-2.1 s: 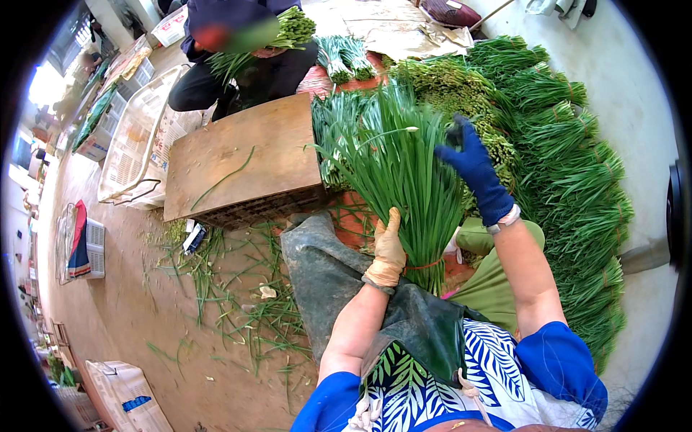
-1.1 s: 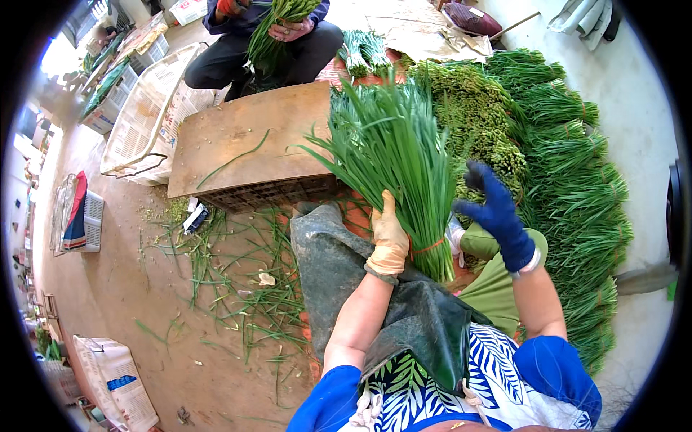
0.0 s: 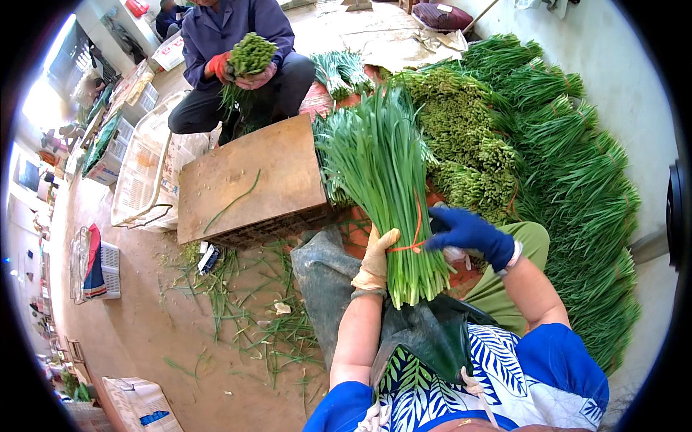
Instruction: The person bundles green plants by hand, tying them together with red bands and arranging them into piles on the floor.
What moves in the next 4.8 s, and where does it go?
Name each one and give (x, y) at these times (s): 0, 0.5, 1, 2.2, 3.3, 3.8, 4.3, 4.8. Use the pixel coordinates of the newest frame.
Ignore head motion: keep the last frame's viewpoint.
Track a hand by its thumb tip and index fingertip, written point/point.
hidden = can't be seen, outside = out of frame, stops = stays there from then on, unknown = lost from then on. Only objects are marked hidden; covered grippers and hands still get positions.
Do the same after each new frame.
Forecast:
bundle of green chives tied with a red band: (394, 194) (395, 193) (339, 210) (389, 197) (382, 189) (388, 190) (390, 192) (379, 194)
left hand: (397, 232)/(398, 206) (400, 242)/(404, 209) (355, 217)/(350, 206) (377, 224)/(373, 207) (396, 217)/(383, 204) (398, 219)/(386, 204) (402, 219)/(389, 205) (387, 218)/(371, 205)
right hand: (427, 237)/(421, 208) (419, 112)/(407, 93) (538, 251)/(529, 237) (421, 182)/(419, 165) (404, 176)/(418, 180) (410, 169)/(409, 158) (415, 96)/(404, 88) (394, 190)/(414, 153)

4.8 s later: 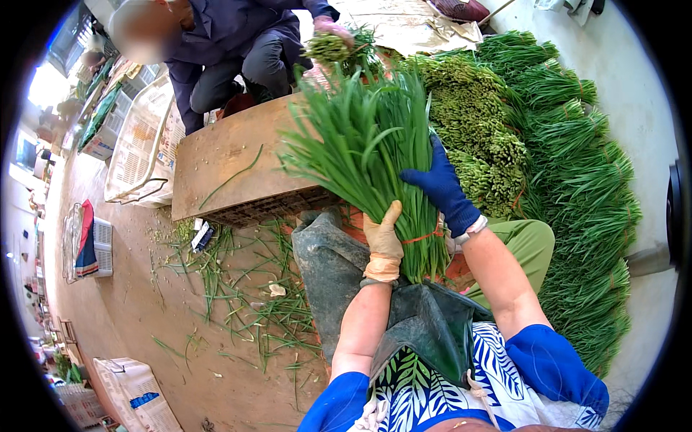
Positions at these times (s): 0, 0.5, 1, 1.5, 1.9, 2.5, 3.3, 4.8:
bundle of green chives tied with a red band: (389, 178) (399, 182) (395, 179) (396, 179) (392, 180) (392, 180) (365, 186) (392, 171)
left hand: (397, 204)/(379, 189) (400, 206)/(387, 190) (402, 208)/(390, 189) (401, 205)/(387, 189) (403, 207)/(389, 190) (402, 205)/(388, 190) (367, 200)/(357, 192) (390, 182)/(393, 170)
right hand: (405, 175)/(427, 139) (426, 168)/(446, 137) (399, 150)/(413, 106) (434, 120)/(436, 98) (394, 152)/(401, 140) (402, 159)/(411, 159) (479, 270)/(479, 245) (421, 138)/(437, 98)

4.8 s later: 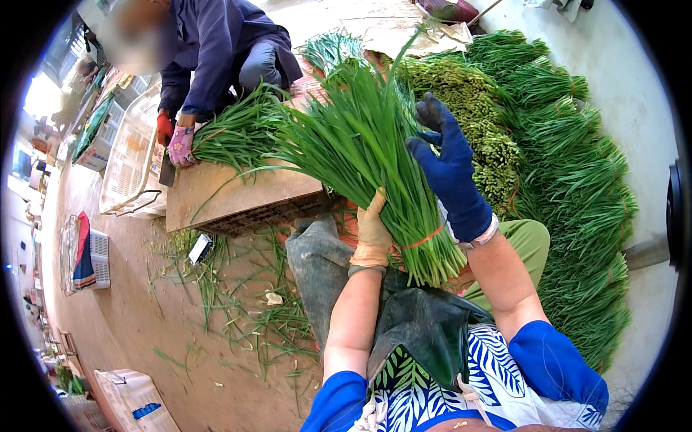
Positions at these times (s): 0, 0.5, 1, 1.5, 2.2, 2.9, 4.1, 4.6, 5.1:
bundle of green chives tied with a red band: (384, 178) (383, 170) (385, 180) (388, 178) (393, 181) (381, 179) (374, 182) (362, 191) (368, 188)
left hand: (381, 189)/(385, 176) (389, 198)/(391, 183) (389, 196)/(384, 186) (391, 195)/(385, 184) (402, 198)/(394, 187) (373, 195)/(391, 185) (361, 198)/(378, 186) (346, 200)/(362, 187) (357, 199)/(372, 188)
right hand: (411, 144)/(426, 104) (394, 204)/(377, 185) (408, 186)/(398, 161) (412, 157)/(411, 162) (399, 178)/(388, 168) (447, 194)/(441, 184) (473, 151)/(467, 138) (531, 218)/(521, 212) (434, 233)/(437, 215)

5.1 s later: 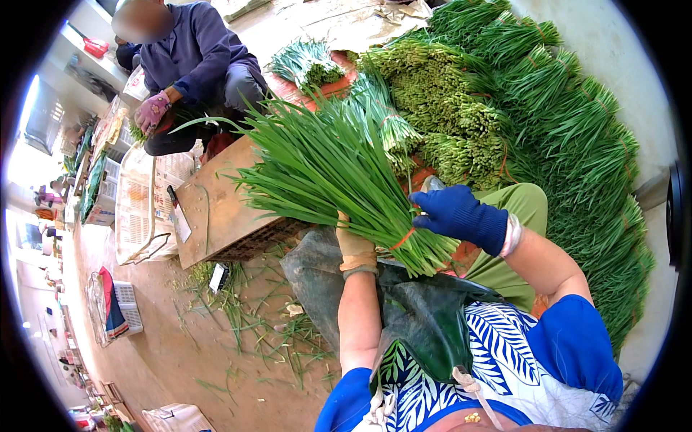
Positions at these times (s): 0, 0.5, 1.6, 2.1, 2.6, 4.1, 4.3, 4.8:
bundle of green chives tied with a red band: (348, 192) (338, 193) (336, 197) (340, 187) (376, 184) (388, 167) (366, 175) (344, 182)
left hand: (339, 205)/(352, 191) (322, 207)/(336, 190) (324, 209)/(340, 193) (353, 202)/(346, 194) (360, 201)/(360, 192) (363, 200)/(359, 195) (377, 198)/(389, 186) (354, 203)/(370, 189)
right hand: (417, 222)/(417, 204) (453, 265)/(455, 257) (411, 216)/(415, 207) (372, 217)/(383, 149) (394, 153)/(392, 131) (414, 205)/(410, 171) (407, 205)/(410, 168) (418, 228)/(418, 200)

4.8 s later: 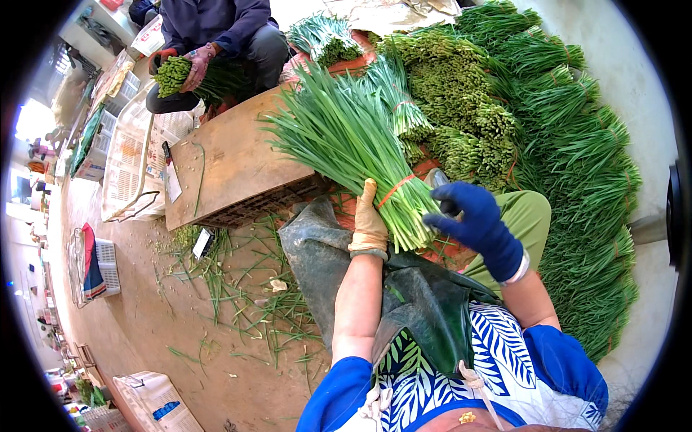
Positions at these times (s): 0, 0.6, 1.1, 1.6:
bundle of green chives tied with a red band: (357, 157) (353, 153) (334, 154) (335, 157)
left hand: (365, 179)/(381, 169) (355, 177)/(375, 164) (350, 178)/(353, 163) (341, 181)/(358, 163)
right hand: (432, 215)/(436, 186) (429, 214)/(430, 204) (436, 212)/(445, 209) (407, 196)/(415, 191)

